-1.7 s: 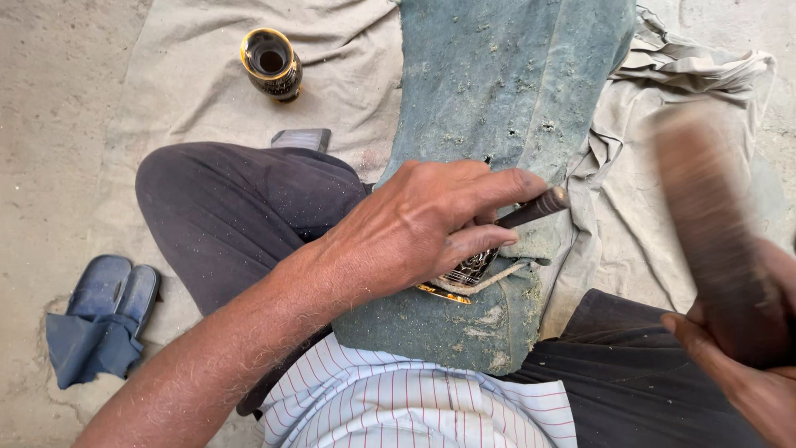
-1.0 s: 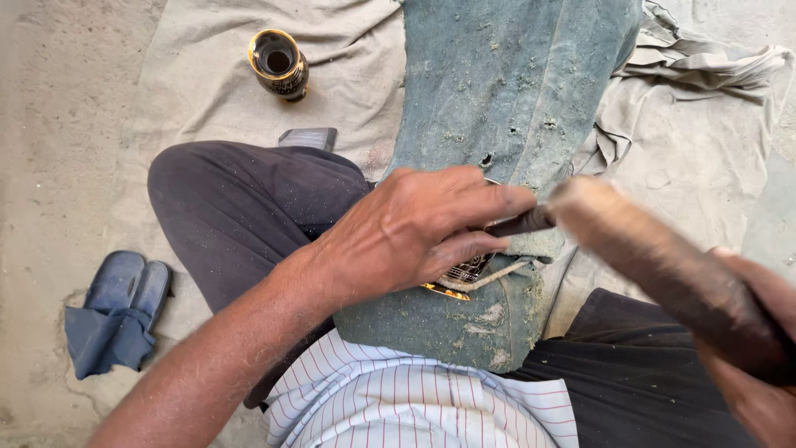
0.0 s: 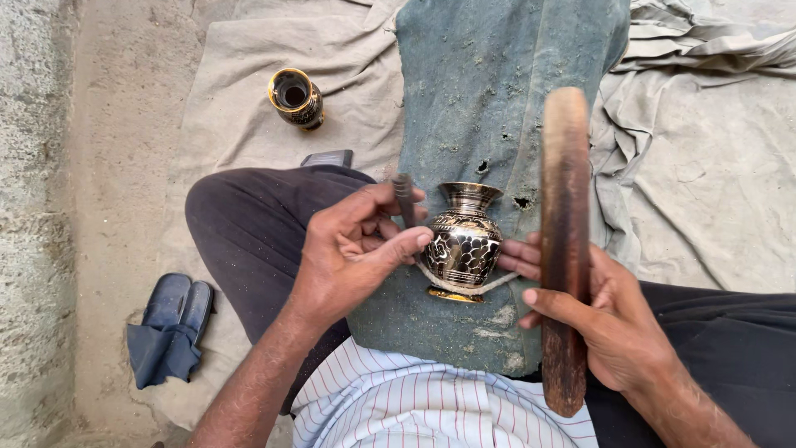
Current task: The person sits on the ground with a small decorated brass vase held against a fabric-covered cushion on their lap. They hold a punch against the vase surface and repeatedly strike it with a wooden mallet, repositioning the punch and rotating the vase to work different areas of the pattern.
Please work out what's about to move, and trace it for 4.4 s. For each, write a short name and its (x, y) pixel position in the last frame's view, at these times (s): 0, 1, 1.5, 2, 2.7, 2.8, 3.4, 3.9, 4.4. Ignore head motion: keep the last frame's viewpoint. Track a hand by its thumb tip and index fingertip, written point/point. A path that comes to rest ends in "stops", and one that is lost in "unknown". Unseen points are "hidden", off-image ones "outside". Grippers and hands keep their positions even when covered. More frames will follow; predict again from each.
wooden mallet stick: (565, 251) (631, 246) (609, 252) (596, 243) (648, 337) (662, 386) outside hidden hidden
dark metal punch: (407, 212) (287, 94) (268, 97) (266, 97) (467, 193) (466, 195) (384, 227) (391, 221) (368, 244)
engraved black and brass vase: (463, 244) (320, 141) hidden hidden (233, 144) stops
engraved black and brass vase: (297, 100) (297, 100) (297, 100) (313, 138) (464, 256) (461, 261) (456, 260) (478, 252) (478, 252)
left hand: (424, 236)/(419, 192) (293, 92)/(282, 98) (280, 111)/(266, 95) (288, 100)/(282, 115) (490, 214)/(475, 207) (481, 213)/(475, 202) (416, 235)/(414, 215) (400, 234)/(410, 226) (370, 258)/(371, 229)
right hand: (537, 293)/(536, 236) (588, 265)/(592, 224) (573, 268)/(577, 238) (555, 275)/(566, 239) (599, 356)/(608, 314) (604, 395)/(611, 349) outside/(751, 413) (553, 320)/(567, 301) (553, 314)/(562, 295)

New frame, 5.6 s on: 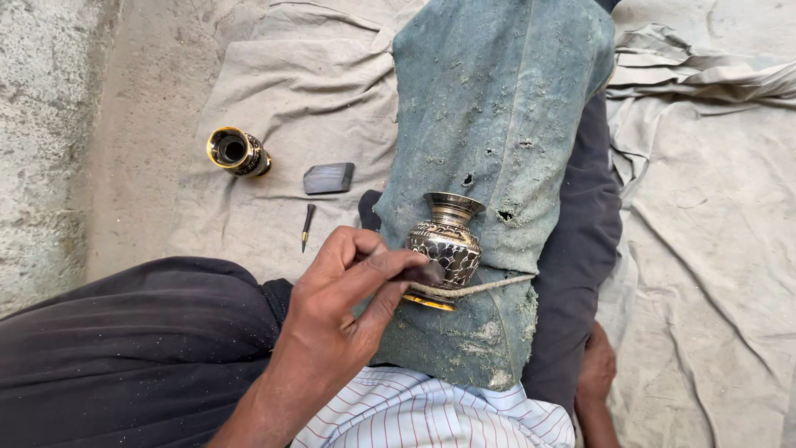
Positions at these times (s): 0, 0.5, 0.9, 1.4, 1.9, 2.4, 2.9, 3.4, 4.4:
wooden mallet stick: hidden (629, 334) (655, 364) (656, 404) (647, 343) (667, 321) (699, 370) (691, 368) (691, 326)
dark metal punch: (423, 270) (476, 246) (529, 272) (535, 299) (527, 269) (520, 269) (517, 272) (526, 275) (522, 277)
left hand: (401, 290)/(413, 254) (479, 278)/(482, 234) (495, 281)/(542, 259) (518, 277)/(532, 284) (504, 288)/(538, 260) (493, 296)/(522, 256) (495, 297)/(526, 255) (504, 298)/(534, 260) (502, 300)/(535, 261)
right hand: (568, 322)/(577, 300) (603, 333)/(619, 310) (564, 384)/(583, 376) (549, 391)/(571, 388) (568, 385)/(591, 362) (607, 374)/(630, 346) (617, 369)/(636, 355) (613, 364)/(635, 352) (613, 366)/(636, 343)

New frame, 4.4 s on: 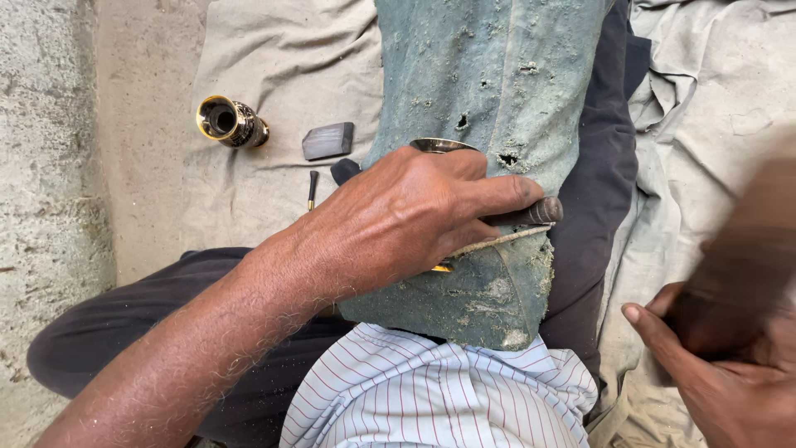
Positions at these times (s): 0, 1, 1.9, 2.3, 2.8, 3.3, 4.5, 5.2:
wooden mallet stick: (740, 261) (711, 276) (610, 117) (615, 137) (643, 154) (639, 179) (650, 192) (705, 320)
dark metal punch: (520, 215) (437, 191) (437, 194) (442, 195) (448, 196) (451, 194) (463, 196) (445, 150)
left hand: (498, 244)/(534, 196) (449, 223)/(441, 169) (450, 218)/(432, 159) (454, 224)/(442, 158) (454, 222)/(446, 166) (456, 226)/(453, 167) (456, 228)/(464, 170) (452, 192)/(459, 128)
right hand: (642, 311)/(670, 285) (688, 253)/(735, 205) (699, 192)/(680, 147) (707, 193)/(694, 141) (733, 209)/(719, 154) (731, 225)/(733, 174) (730, 237)/(730, 187) (568, 267)/(651, 225)

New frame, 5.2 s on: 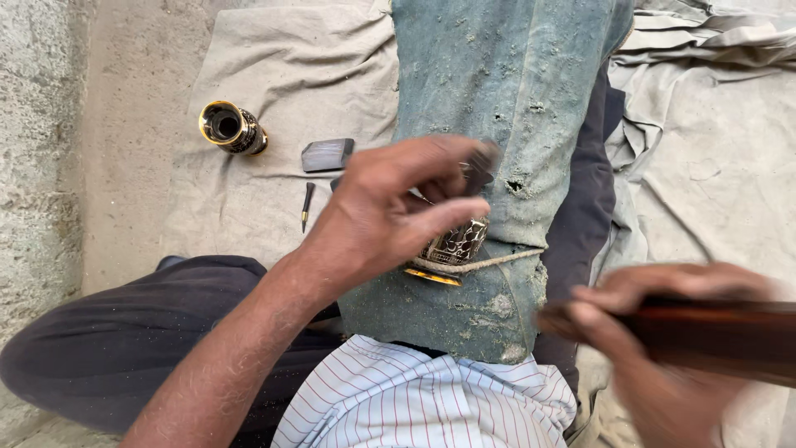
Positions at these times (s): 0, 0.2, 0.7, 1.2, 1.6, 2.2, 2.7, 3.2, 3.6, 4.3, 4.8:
wooden mallet stick: (696, 336) (699, 317) (647, 320) (675, 332) (615, 312) (713, 333) (733, 311) (747, 269) (726, 251) outside (764, 244)
dark metal punch: (475, 177) (527, 218) (539, 247) (541, 243) (538, 244) (537, 231) (536, 222) (535, 214) (534, 211) stops
left hand: (478, 214)/(490, 158) (506, 244)/(548, 195) (507, 266)/(557, 232) (510, 267)/(557, 226) (505, 268)/(548, 229) (508, 258)/(558, 212) (508, 251)/(562, 205) (512, 244)/(556, 197) (517, 239)/(564, 188) (512, 235)/(561, 178) (513, 233)/(558, 179)
right hand: (577, 287)/(651, 254) (605, 302)/(655, 276) (571, 369)/(596, 358) (588, 359)/(614, 346) (590, 360)/(617, 346) (608, 336)/(636, 326) (637, 319)/(663, 309) (664, 306)/(671, 291) (666, 318)/(695, 301) (704, 306)/(727, 300) (681, 312)/(710, 308)

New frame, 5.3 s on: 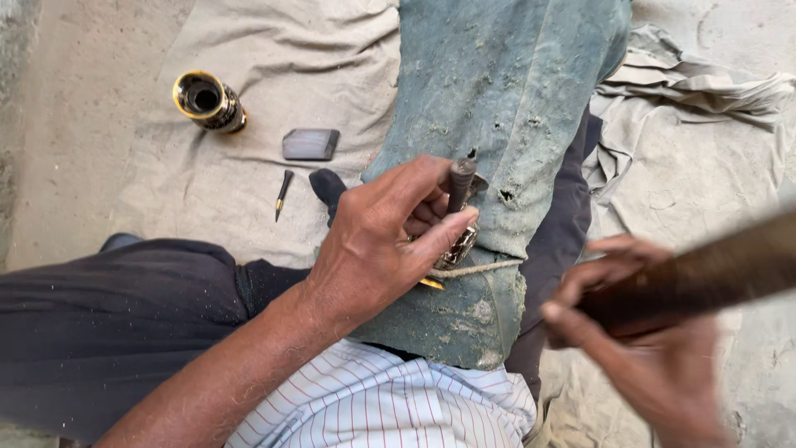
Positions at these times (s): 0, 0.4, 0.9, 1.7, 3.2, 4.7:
wooden mallet stick: (690, 284) (640, 229) (739, 339) (618, 122) (637, 124) (694, 139)
dark metal punch: (458, 192) (486, 205) (414, 159) (450, 184) (462, 182) (481, 188)
left hand: (469, 220)/(454, 180) (484, 226)/(479, 185) (447, 189)/(428, 159) (468, 214)/(452, 176) (469, 211)/(467, 158) (483, 221)/(477, 176)
right hand: (561, 310)/(600, 254) (687, 281)/(706, 277) (705, 260)/(711, 229) (706, 187)/(702, 128) (670, 218)/(675, 195) (674, 244)/(698, 248)

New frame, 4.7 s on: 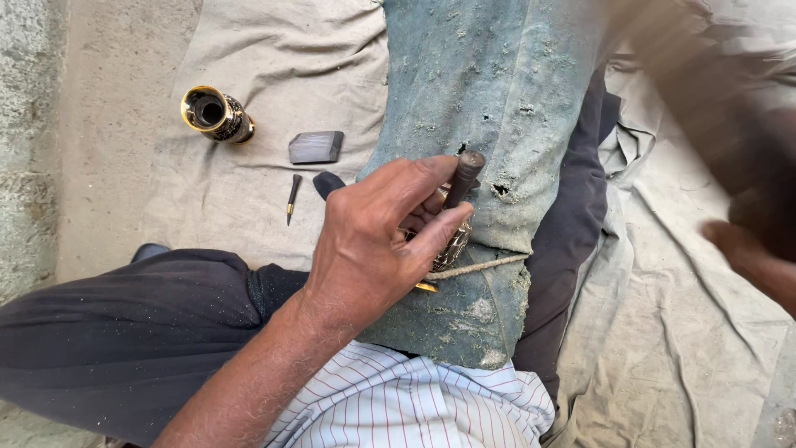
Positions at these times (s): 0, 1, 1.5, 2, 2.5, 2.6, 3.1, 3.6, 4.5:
wooden mallet stick: (715, 112) (656, 186) (741, 328) (751, 189) (727, 388) (697, 361) (657, 323) (704, 388) (598, 153)
dark metal punch: (460, 184) (483, 175) (486, 170) (484, 177) (497, 227) (498, 230) (504, 247) (505, 260) (405, 208)
left hand: (465, 217)/(455, 172) (475, 215)/(496, 152) (471, 212)/(502, 135) (467, 209)/(498, 140) (470, 248)/(511, 204) (472, 254)/(518, 213) (469, 268)/(525, 233) (468, 276)/(512, 250) (429, 225)/(407, 192)
right hand: (696, 228)/(724, 231) (704, 241)/(738, 254) (702, 248)/(752, 276) (690, 277)/(719, 241) (661, 324)/(696, 288) (632, 350)/(666, 323) (603, 378)/(632, 358) (579, 367)/(601, 362) (727, 197)/(748, 170)

